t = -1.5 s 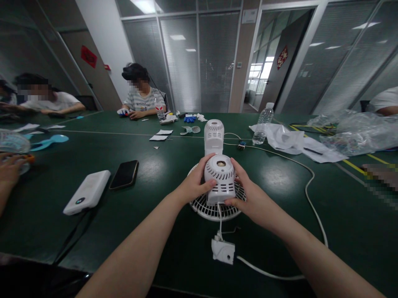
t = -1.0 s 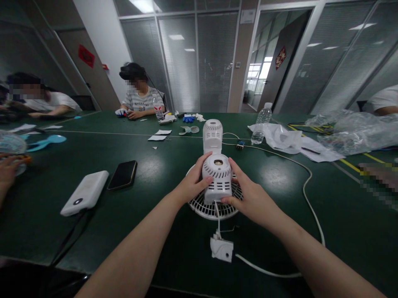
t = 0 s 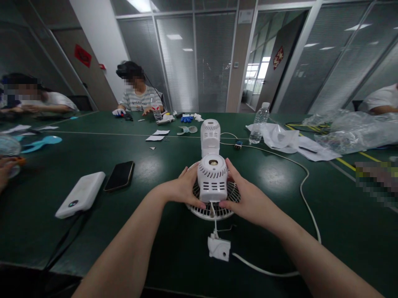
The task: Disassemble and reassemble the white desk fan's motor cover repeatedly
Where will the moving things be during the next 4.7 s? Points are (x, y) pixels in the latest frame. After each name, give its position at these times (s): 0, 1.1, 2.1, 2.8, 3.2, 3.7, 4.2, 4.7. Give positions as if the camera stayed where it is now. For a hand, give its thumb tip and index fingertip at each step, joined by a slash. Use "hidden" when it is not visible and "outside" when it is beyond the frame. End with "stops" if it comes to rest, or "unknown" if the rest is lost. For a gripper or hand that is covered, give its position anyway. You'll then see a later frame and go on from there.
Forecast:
white fan grille with motor and cord: (213, 201) (216, 191) (216, 192) (215, 192) (214, 190) (213, 189) (216, 187) (217, 187)
white vented motor cover with label: (213, 176) (216, 170) (217, 169) (216, 169) (220, 170) (225, 168) stops
left hand: (203, 207)/(208, 165) (209, 196)/(209, 160) (210, 196)/(212, 162) (210, 197)/(211, 163) (204, 191)/(205, 161) (204, 177)/(205, 171) (213, 178)/(210, 161) (213, 178)/(211, 163)
right hand: (222, 202)/(229, 158) (229, 191)/(229, 163) (230, 189)/(228, 164) (230, 189)/(227, 167) (238, 182)/(235, 158) (230, 185)/(238, 160) stops

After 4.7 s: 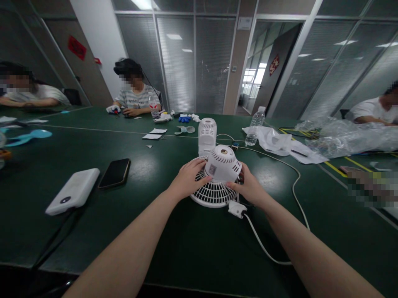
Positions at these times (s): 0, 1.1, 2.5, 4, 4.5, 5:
white fan grille with motor and cord: (214, 185) (212, 188) (216, 189) (240, 178) (269, 190) (313, 208)
white vented motor cover with label: (223, 165) (227, 168) (214, 171) (254, 164) (289, 175) (353, 194)
left hand: (210, 177)/(208, 162) (206, 178)/(207, 166) (201, 171)/(208, 167) (186, 167)/(188, 170) (187, 172)/(190, 172) (187, 173)/(190, 172)
right hand: (227, 182)/(233, 162) (229, 193)/(238, 171) (223, 208)/(220, 195) (255, 180)/(267, 164) unknown

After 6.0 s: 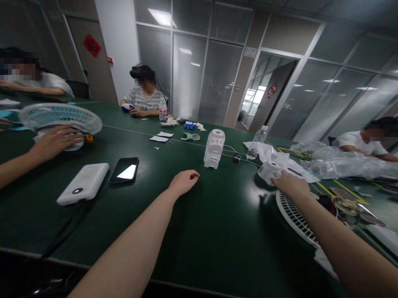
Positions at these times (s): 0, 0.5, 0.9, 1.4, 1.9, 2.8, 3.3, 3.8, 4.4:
white fan grille with motor and cord: (308, 219) (314, 220) (275, 210) (214, 187) (211, 187) (217, 189) (230, 190) (235, 192) (235, 192)
white vented motor cover: (216, 141) (216, 141) (216, 141) (216, 141) (216, 140) (248, 161) (238, 168) (231, 167) (227, 175)
left hand: (197, 177)/(199, 176) (198, 178)/(200, 178) (198, 179)/(201, 178) (197, 169)/(197, 167) (196, 168)/(195, 164) (203, 171)/(201, 166) (215, 171)/(214, 157) (220, 174)/(219, 160) (226, 190)/(220, 165)
right hand: (274, 178)/(281, 176) (357, 214)/(342, 200) (291, 219)/(294, 210) (219, 195)/(226, 178) (221, 147)/(226, 135) (256, 162)/(262, 153) (251, 171)/(251, 165) (244, 179)/(249, 164) (242, 186)/(246, 168)

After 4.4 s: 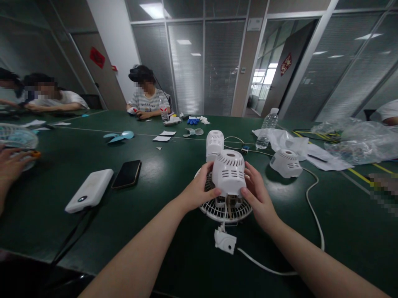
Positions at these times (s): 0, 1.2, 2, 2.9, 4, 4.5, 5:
white vented motor cover: (229, 171) (228, 179) (226, 176) (223, 173) stops
left hand: (222, 192)/(217, 162) (227, 206)/(218, 158) (224, 207)/(210, 155) (217, 200)/(208, 155) (216, 198)/(213, 157) (217, 196)/(209, 155) (218, 198)/(214, 161)
right hand: (242, 187)/(246, 163) (238, 196)/(250, 165) (235, 188)/(239, 165) (232, 195)/(235, 166) (232, 198)/(236, 166) (232, 194)/(236, 168) (233, 194)/(234, 168)

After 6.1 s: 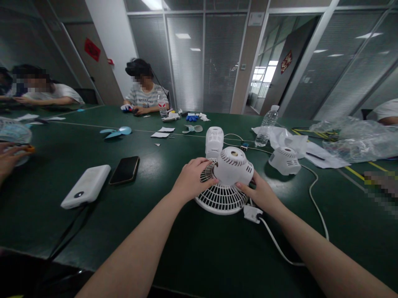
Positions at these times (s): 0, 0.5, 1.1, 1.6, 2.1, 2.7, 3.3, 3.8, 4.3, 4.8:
white vented motor cover: (234, 168) (232, 168) (230, 169) (229, 169) stops
right hand: (238, 182)/(242, 165) (238, 184)/(242, 162) (242, 183)/(241, 161) (240, 184)/(241, 159) (238, 187)/(240, 161) (238, 186)/(239, 160) (237, 189)/(239, 164) (238, 190)/(238, 164) (248, 188)/(239, 163) (238, 187)/(239, 166)

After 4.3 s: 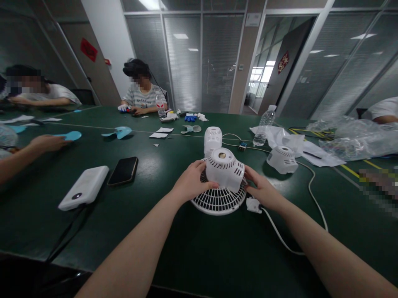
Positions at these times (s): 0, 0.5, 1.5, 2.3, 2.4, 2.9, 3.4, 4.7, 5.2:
white fan grille with motor and cord: (218, 191) (217, 191) (219, 186) (219, 186) (220, 186) (219, 184) (218, 184) hidden (319, 215)
white vented motor cover: (225, 169) (225, 169) (226, 167) (216, 168) (216, 168) (226, 169) (230, 165) hidden hidden
left hand: (217, 184)/(211, 166) (216, 182)/(212, 167) (207, 173)/(208, 174) (199, 171)/(205, 168) (199, 170)/(204, 167) (204, 170)/(206, 173) (211, 175)/(210, 179) (194, 169)/(196, 172) (194, 169)/(196, 172)
right hand: (246, 187)/(237, 162) (236, 186)/(237, 165) (248, 185)/(241, 187) (233, 203)/(220, 196) (234, 201)/(222, 197) (254, 178)/(248, 179) (233, 185)/(244, 161) unknown

